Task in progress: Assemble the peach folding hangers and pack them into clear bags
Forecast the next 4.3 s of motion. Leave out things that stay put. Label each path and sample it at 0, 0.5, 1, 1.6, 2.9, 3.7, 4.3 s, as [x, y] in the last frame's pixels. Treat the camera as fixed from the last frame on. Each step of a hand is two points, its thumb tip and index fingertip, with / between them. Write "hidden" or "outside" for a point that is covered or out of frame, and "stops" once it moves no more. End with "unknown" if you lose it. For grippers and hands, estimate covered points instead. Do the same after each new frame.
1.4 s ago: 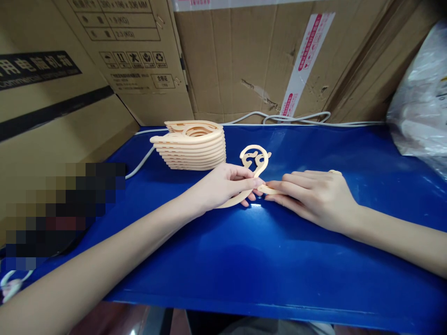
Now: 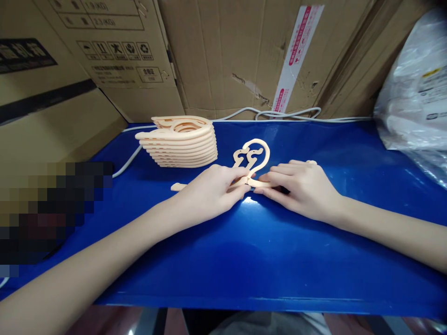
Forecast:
peach folding hanger: [250, 179] [257, 175] [278, 173] [283, 165] [280, 169] [284, 171] [283, 166]
small peach hook clip: [250, 160] [250, 160] [250, 160] [252, 160] [230, 206] [239, 166] [239, 180]
left hand: [250, 187]/[250, 194] [257, 187]/[248, 192] [256, 212]/[264, 204] [264, 198]/[261, 170] [233, 191]/[223, 191] [248, 166]/[245, 173] [245, 182]/[234, 189]
right hand: [259, 189]/[262, 189] [267, 174]/[263, 170] [271, 160]/[272, 160] [281, 153]/[282, 144] [256, 187]/[260, 185] [259, 198]/[262, 193] [261, 189]/[258, 184]

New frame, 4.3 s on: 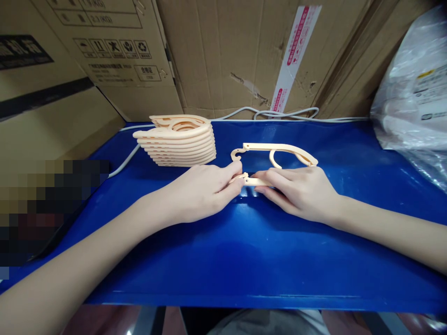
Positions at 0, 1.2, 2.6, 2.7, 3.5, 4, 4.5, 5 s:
peach folding hanger: [281, 165] [277, 168] [275, 170] [275, 170] [274, 169] [273, 166] stops
small peach hook clip: [237, 179] [241, 182] [234, 189] [234, 190] [234, 190] [234, 190] [237, 185] [234, 180]
left hand: [243, 181]/[232, 188] [242, 186]/[230, 179] [240, 191]/[229, 189] [240, 191]/[228, 189] [242, 190]/[228, 191] [240, 194]/[227, 194] [241, 187]/[232, 188] [236, 182]/[230, 182]
right hand: [259, 188]/[256, 183] [259, 189]/[254, 184] [257, 192]/[248, 187] [257, 192]/[248, 187] [258, 191]/[249, 188] [256, 191]/[250, 187] [255, 187]/[252, 186] [271, 155]/[267, 159]

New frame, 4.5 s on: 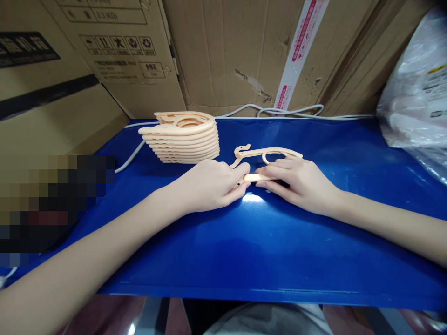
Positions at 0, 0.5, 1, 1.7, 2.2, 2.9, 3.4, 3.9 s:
peach folding hanger: [275, 163] [275, 162] [278, 170] [278, 176] [277, 176] [271, 182] [271, 189] [289, 213]
small peach hook clip: [241, 181] [238, 177] [242, 193] [248, 197] [249, 195] [249, 187] [256, 197] hidden
left hand: [245, 183]/[236, 185] [240, 179]/[234, 179] [241, 193]/[242, 189] [243, 181]/[257, 172] [260, 202]/[247, 189] [252, 194]/[252, 183] [249, 204]/[256, 199] [265, 227]/[272, 228]
right hand: [260, 183]/[256, 182] [276, 152]/[271, 156] [277, 150]/[265, 154] [277, 153]/[264, 153] [277, 153]/[265, 154] [273, 172]/[269, 183] [267, 179]/[260, 176] [260, 177]/[238, 159]

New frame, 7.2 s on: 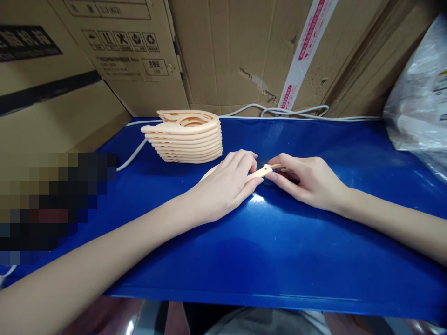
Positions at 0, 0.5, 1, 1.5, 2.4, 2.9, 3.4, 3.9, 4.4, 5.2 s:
right hand: [269, 176]/[267, 172] [272, 178]/[263, 175] [271, 179]/[260, 176] [267, 176]/[266, 179] [265, 176]/[283, 183] [267, 180]/[279, 183] [267, 181]/[277, 185] [267, 180]/[277, 183] [267, 178]/[280, 181] [267, 178]/[276, 181]

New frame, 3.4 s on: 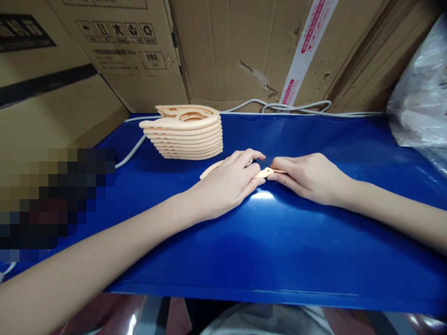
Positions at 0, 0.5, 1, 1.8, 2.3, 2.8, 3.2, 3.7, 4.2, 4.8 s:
peach folding hanger: [234, 172] [234, 171] [235, 169] [235, 170] [235, 171] [235, 171] [234, 172] [238, 174] [247, 182] [250, 185]
small peach hook clip: [279, 171] [279, 171] [281, 165] [280, 168] [280, 169] [280, 168] [281, 170] [285, 175] [290, 182] [305, 192]
left hand: [265, 180]/[260, 183] [264, 178]/[259, 182] [265, 176]/[261, 178] [265, 178]/[259, 181] [265, 176]/[261, 178] [264, 175]/[264, 174] [265, 177]/[263, 179] [266, 181]/[260, 184] [263, 172]/[261, 175] [249, 174]/[257, 162]
right hand: [268, 178]/[278, 182] [268, 176]/[278, 180] [269, 174]/[282, 177] [269, 174]/[278, 178] [271, 174]/[279, 175] [271, 172]/[278, 171] [271, 174]/[278, 173] [271, 177]/[284, 181] [274, 186]/[291, 190] [287, 205]/[290, 194]

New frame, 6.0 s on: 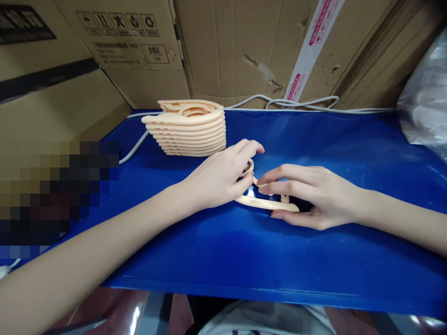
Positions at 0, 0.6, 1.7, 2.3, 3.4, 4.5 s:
peach folding hanger: [253, 188] [251, 181] [257, 179] [273, 185] [270, 175] [245, 118]
small peach hook clip: [286, 200] hidden hidden hidden [243, 179] hidden
left hand: [251, 171]/[265, 156] [255, 175]/[263, 157] [247, 165]/[262, 164] [248, 180]/[268, 161] [269, 203]/[260, 159] [241, 143]/[247, 90]
right hand: [274, 212]/[262, 194] [283, 197]/[260, 200] [281, 168]/[268, 167] [281, 165]/[271, 168] [280, 160]/[283, 170] [283, 155]/[275, 148]

